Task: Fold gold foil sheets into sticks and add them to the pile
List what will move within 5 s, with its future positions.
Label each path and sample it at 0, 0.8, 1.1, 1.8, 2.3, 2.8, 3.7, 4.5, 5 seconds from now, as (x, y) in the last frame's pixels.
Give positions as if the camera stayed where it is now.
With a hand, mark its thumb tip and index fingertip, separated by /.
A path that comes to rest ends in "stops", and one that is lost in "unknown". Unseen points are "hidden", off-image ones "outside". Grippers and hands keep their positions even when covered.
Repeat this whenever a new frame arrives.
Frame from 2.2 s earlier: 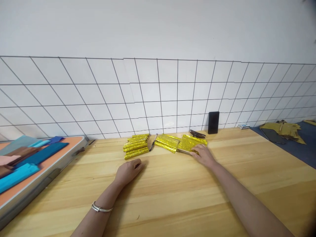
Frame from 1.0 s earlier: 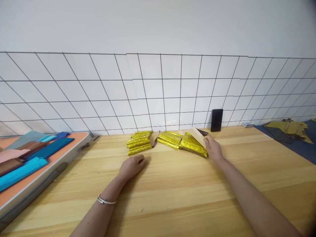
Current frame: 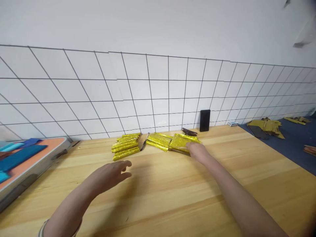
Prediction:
gold foil sheet with tan paper backing: (176, 152) (161, 181) (166, 194) (167, 192) (167, 194) (163, 199) hidden (167, 188) (167, 188)
left hand: (129, 173)/(131, 166) (130, 196)/(136, 176) (152, 197)/(152, 192) (172, 199)/(177, 184) (174, 208)/(178, 181) unknown

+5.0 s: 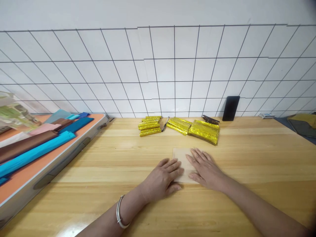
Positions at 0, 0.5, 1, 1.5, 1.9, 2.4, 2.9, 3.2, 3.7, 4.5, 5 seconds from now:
gold foil sheet with tan paper backing: (188, 167) (185, 163) (186, 159) (184, 163) (185, 165) (184, 165) (183, 162) (182, 162) (183, 162) (187, 162) (186, 160)
left hand: (180, 189)/(185, 171) (175, 182)/(182, 166) (170, 172)/(179, 165) (169, 163)/(169, 168) (168, 166)/(168, 166) (167, 164)/(166, 164) (186, 189)/(187, 167) (186, 191)/(186, 167) (187, 191)/(185, 166) (179, 156)/(179, 154) (178, 154)/(178, 154)
right hand: (190, 176)/(187, 157) (193, 178)/(187, 161) (202, 168)/(192, 163) (196, 164)/(194, 162) (195, 165)/(197, 154) (196, 162)/(194, 153) (196, 161)/(193, 154) (196, 161)/(192, 154) (199, 159)/(195, 152) (200, 158)/(197, 154) (199, 157)/(200, 146)

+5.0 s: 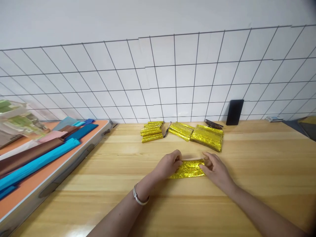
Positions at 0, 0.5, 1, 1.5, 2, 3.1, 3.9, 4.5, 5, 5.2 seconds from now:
gold foil sheet with tan paper backing: (189, 169) (192, 171) (193, 172) (193, 172) (191, 174) (196, 173) (192, 174) (191, 175) (189, 177) (193, 175)
left hand: (179, 162)/(180, 162) (184, 164)/(185, 164) (185, 163)/(189, 165) (185, 163)/(187, 165) (184, 166)/(184, 166) (194, 178)/(197, 173) (194, 218)/(198, 185) (191, 218)/(193, 186) stops
right hand: (202, 165)/(203, 154) (204, 163)/(202, 165) (205, 162)/(213, 170) (205, 163)/(214, 170) (203, 164)/(211, 171) (202, 164)/(207, 169) (203, 165)/(207, 168) (204, 164)/(204, 158) (197, 175)/(193, 168) (187, 204)/(183, 178)

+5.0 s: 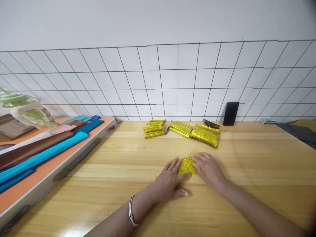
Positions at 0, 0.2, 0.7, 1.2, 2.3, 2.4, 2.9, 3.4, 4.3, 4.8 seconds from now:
gold foil sheet with tan paper backing: (188, 166) (191, 164) (190, 165) (189, 164) (188, 165) (188, 165) (188, 165) (184, 161) stops
right hand: (195, 165)/(191, 160) (185, 188)/(183, 168) (196, 190)/(191, 173) (198, 184)/(193, 175) (214, 177)/(206, 173) (214, 177)/(206, 172) (213, 177)/(205, 173) (208, 177)/(201, 170) (199, 170)/(201, 172) (186, 144)/(182, 143)

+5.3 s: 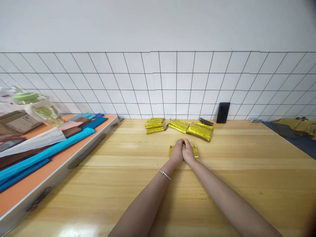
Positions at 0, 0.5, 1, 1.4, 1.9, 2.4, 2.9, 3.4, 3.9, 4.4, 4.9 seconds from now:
left hand: (184, 145)/(187, 142) (185, 152)/(186, 143) (182, 156)/(184, 144) unknown
right hand: (180, 142)/(181, 139) (184, 149)/(181, 140) (181, 156)/(180, 143) (185, 158)/(183, 146) unknown

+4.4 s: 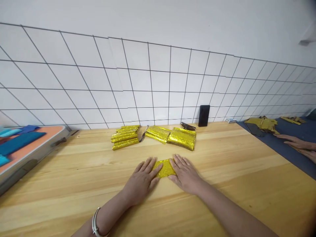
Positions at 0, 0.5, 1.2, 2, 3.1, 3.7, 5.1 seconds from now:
left hand: (158, 179)/(163, 165) (158, 179)/(161, 163) (156, 175)/(160, 163) (156, 176)/(158, 161) (156, 174)/(161, 163) (156, 174)/(159, 158) (156, 175)/(156, 168)
right hand: (170, 177)/(170, 160) (173, 169)/(172, 158) (173, 170)/(173, 157) (167, 179)/(165, 163) (175, 168)/(172, 157) stops

